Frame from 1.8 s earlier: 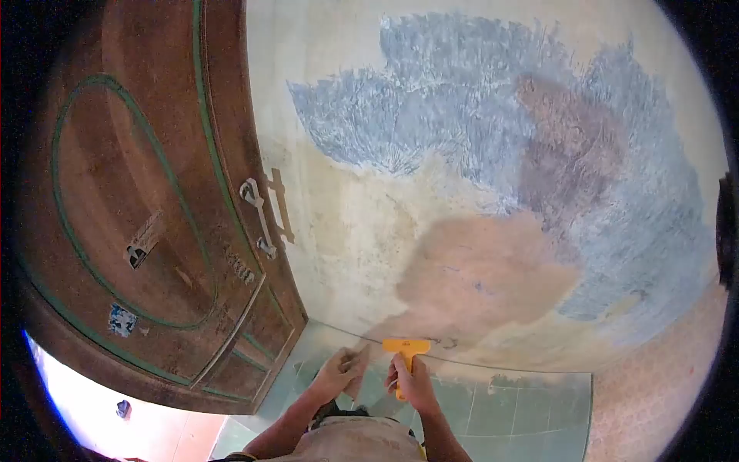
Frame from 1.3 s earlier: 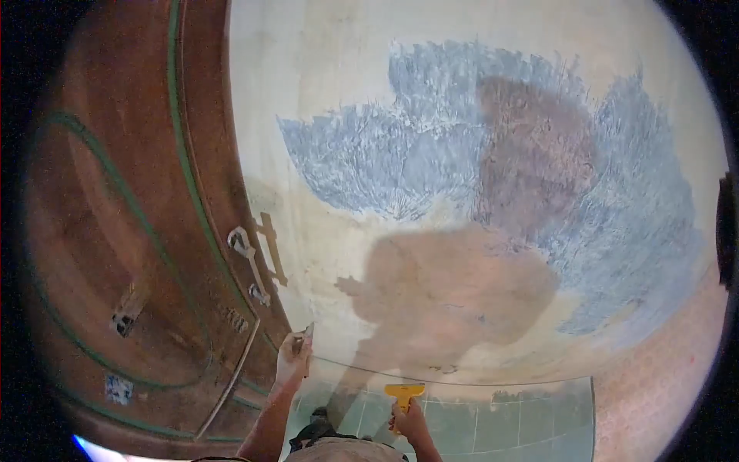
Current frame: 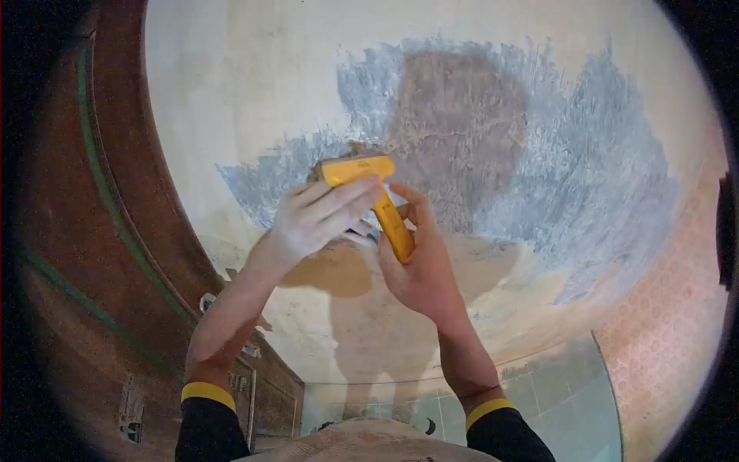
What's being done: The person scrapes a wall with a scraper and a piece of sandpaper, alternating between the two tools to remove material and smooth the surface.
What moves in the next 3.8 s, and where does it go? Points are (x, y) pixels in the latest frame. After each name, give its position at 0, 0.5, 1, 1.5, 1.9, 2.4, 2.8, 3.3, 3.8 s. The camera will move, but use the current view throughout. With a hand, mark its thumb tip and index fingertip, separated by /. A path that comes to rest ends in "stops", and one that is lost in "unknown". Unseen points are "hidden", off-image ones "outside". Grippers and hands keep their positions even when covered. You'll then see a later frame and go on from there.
yellow scraper: (376, 194) (371, 151) (369, 149) (371, 152) (369, 154) (369, 156) (371, 146) (373, 150) (375, 154)
folded piece of sandpaper: (360, 234) (359, 190) (355, 182) (354, 177) (348, 173) (354, 180) (363, 171) stops
left hand: (355, 220)/(376, 196) (349, 187)/(369, 152) (353, 184)/(365, 141) (354, 190)/(369, 145) (356, 187)/(368, 146) (364, 185)/(364, 142) (364, 179)/(366, 136) (359, 187)/(367, 134) (363, 187)/(374, 135)
right hand: (380, 244)/(401, 192) (374, 200)/(373, 146) (366, 191)/(364, 156) (369, 174)/(370, 154) (362, 206)/(380, 165) (361, 194)/(385, 161) (362, 187)/(386, 155) (360, 189)/(388, 152) (361, 194)/(388, 158)

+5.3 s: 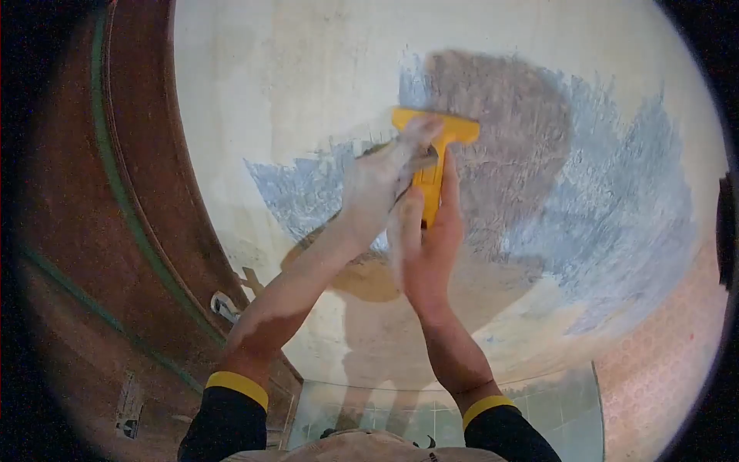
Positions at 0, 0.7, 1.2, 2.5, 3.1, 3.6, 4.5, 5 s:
yellow scraper: (435, 144) (433, 133) (439, 138) (434, 115) (439, 135) (422, 182) (418, 153) (407, 156)
folded piece of sandpaper: (420, 159) (417, 150) (428, 154) (424, 134) (428, 150) (411, 199) (405, 168) (395, 175)
left hand: (413, 165)/(434, 119) (408, 160)/(436, 111) (419, 166)/(439, 116) (417, 143)/(436, 104) (422, 163)/(438, 120) (400, 200)/(419, 155) (392, 187)/(415, 136) (389, 189)/(407, 141)
right hand: (420, 193)/(459, 151) (411, 178)/(451, 139) (427, 187)/(453, 135) (423, 163)/(425, 128) (427, 183)/(434, 147) (402, 228)/(412, 194) (397, 205)/(415, 162) (389, 201)/(408, 163)

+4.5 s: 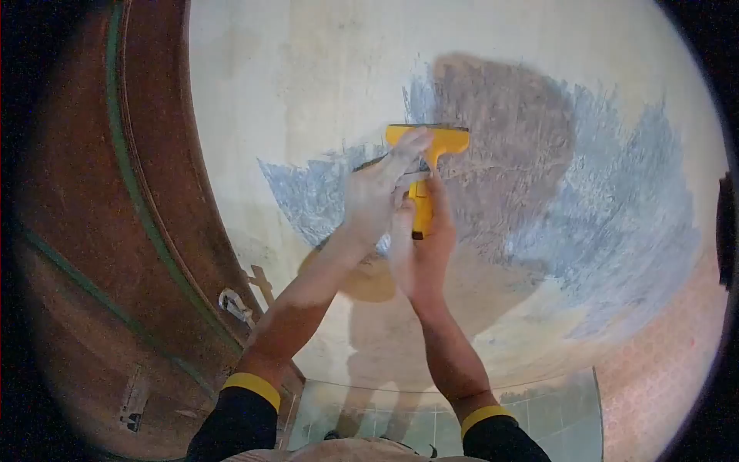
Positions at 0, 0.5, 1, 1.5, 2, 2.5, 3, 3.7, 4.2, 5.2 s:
yellow scraper: (427, 158) (418, 161) (418, 181) (415, 313) (434, 408) (447, 395) (430, 410) (401, 317) (410, 292) (415, 283)
folded piece of sandpaper: (415, 172) (405, 179) (406, 197) (403, 320) (392, 409) (424, 432) (413, 434) hidden hidden hidden
left hand: (402, 189)/(425, 142) (399, 192)/(417, 146) (392, 201)/(416, 162) (404, 324)/(408, 300) (398, 408)/(393, 415) (435, 423)/(427, 422) (412, 413)/(416, 419) (391, 316)/(388, 321) (411, 290)/(415, 292) (414, 282)/(418, 284)
right hand: (408, 207)/(425, 167) (400, 202)/(418, 167) (399, 229)/(416, 187) (405, 336)/(410, 315) (436, 420)/(431, 421) (443, 413)/(443, 420) (429, 426)/(430, 426) (394, 338)/(416, 318) (409, 314)/(430, 297) (419, 300)/(431, 285)

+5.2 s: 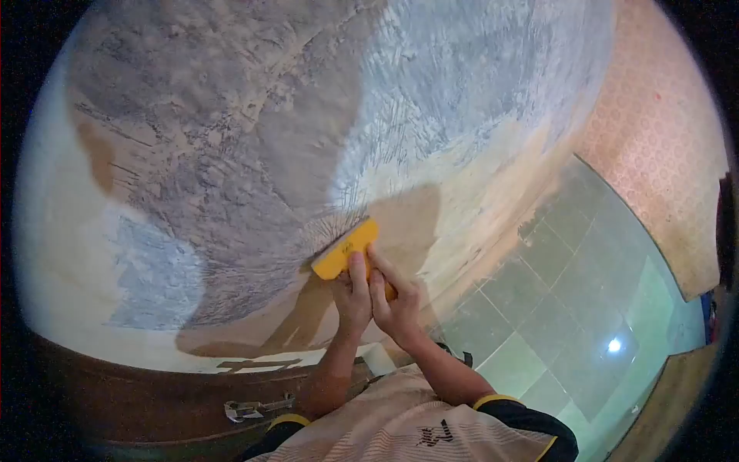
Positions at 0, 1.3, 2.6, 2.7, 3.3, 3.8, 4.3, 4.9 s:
yellow scraper: (354, 256) (359, 255) (342, 257) (342, 253) (339, 261) (333, 245) (334, 249) (332, 258)
left hand: (353, 255)/(360, 249) (358, 252)/(367, 250) (337, 255)/(351, 252) (339, 255)/(352, 252) (339, 257)/(356, 257) (345, 250)/(353, 249) (343, 257)/(354, 257) (331, 260)/(352, 264)
right hand: (375, 272)/(373, 247) (382, 269)/(379, 244) (365, 276)/(360, 250) (365, 273)/(361, 247) (366, 280)/(358, 254) (362, 267)/(354, 240) (359, 274)/(353, 249) (358, 281)/(352, 255)

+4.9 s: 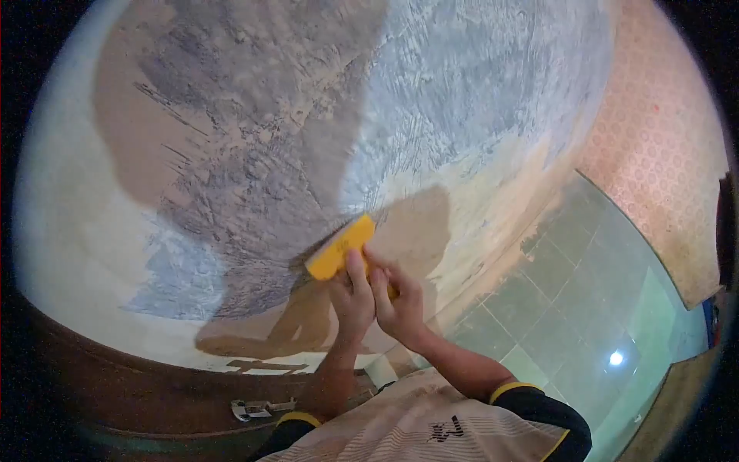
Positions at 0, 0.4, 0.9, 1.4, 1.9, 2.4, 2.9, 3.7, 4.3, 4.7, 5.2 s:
yellow scraper: (351, 255) (348, 258) (347, 261) (347, 263) (343, 259) (343, 254) (342, 261) (340, 272) (337, 271) (340, 265) (337, 273)
left hand: (351, 257)/(369, 262) (347, 255)/(370, 264) (344, 257)/(365, 262) (349, 255)/(364, 258) (349, 251)/(362, 255) (350, 252)/(369, 258) (341, 260)/(357, 262) (343, 270)/(351, 265) (339, 267)/(354, 268) stops
right hand: (374, 277)/(370, 254) (372, 276)/(365, 257) (372, 276)/(366, 254) (373, 277)/(366, 255) (368, 271)/(361, 250) (371, 271)/(364, 249) (364, 279)/(356, 259) (363, 290)/(358, 270) stops

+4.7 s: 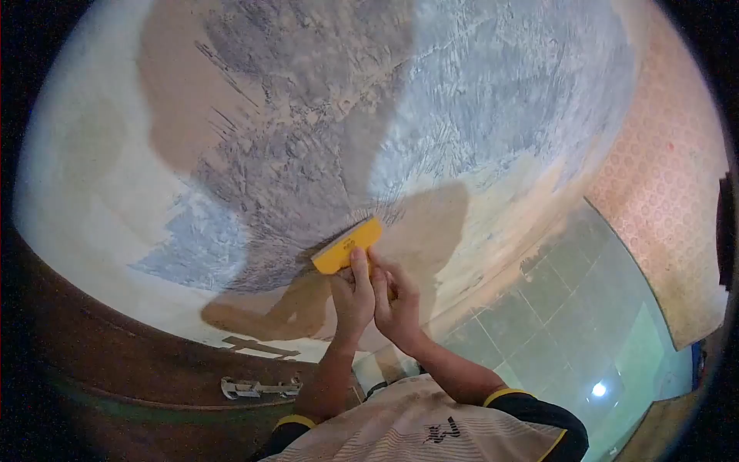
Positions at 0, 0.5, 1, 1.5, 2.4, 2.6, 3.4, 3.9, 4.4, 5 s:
yellow scraper: (354, 253) (351, 261) (346, 274) (341, 279) (338, 254) (333, 252) (334, 246) (340, 248) (337, 244) (331, 252)
left hand: (353, 253)/(369, 259) (354, 253)/(368, 259) (348, 267)/(363, 271) (344, 275)/(356, 277) (336, 250)/(351, 256) (332, 254)/(349, 260) (337, 250)/(355, 261) (345, 251)/(356, 260) (339, 248)/(353, 259) (343, 247)/(336, 251)
right hand: (375, 277)/(373, 256) (374, 278)/(370, 257) (370, 286)/(364, 268) (361, 294)/(358, 276) (360, 275)/(357, 255) (356, 277)/(353, 261) (359, 275)/(352, 258) (359, 275)/(358, 264) (357, 274)/(352, 259) (354, 274)/(350, 258)

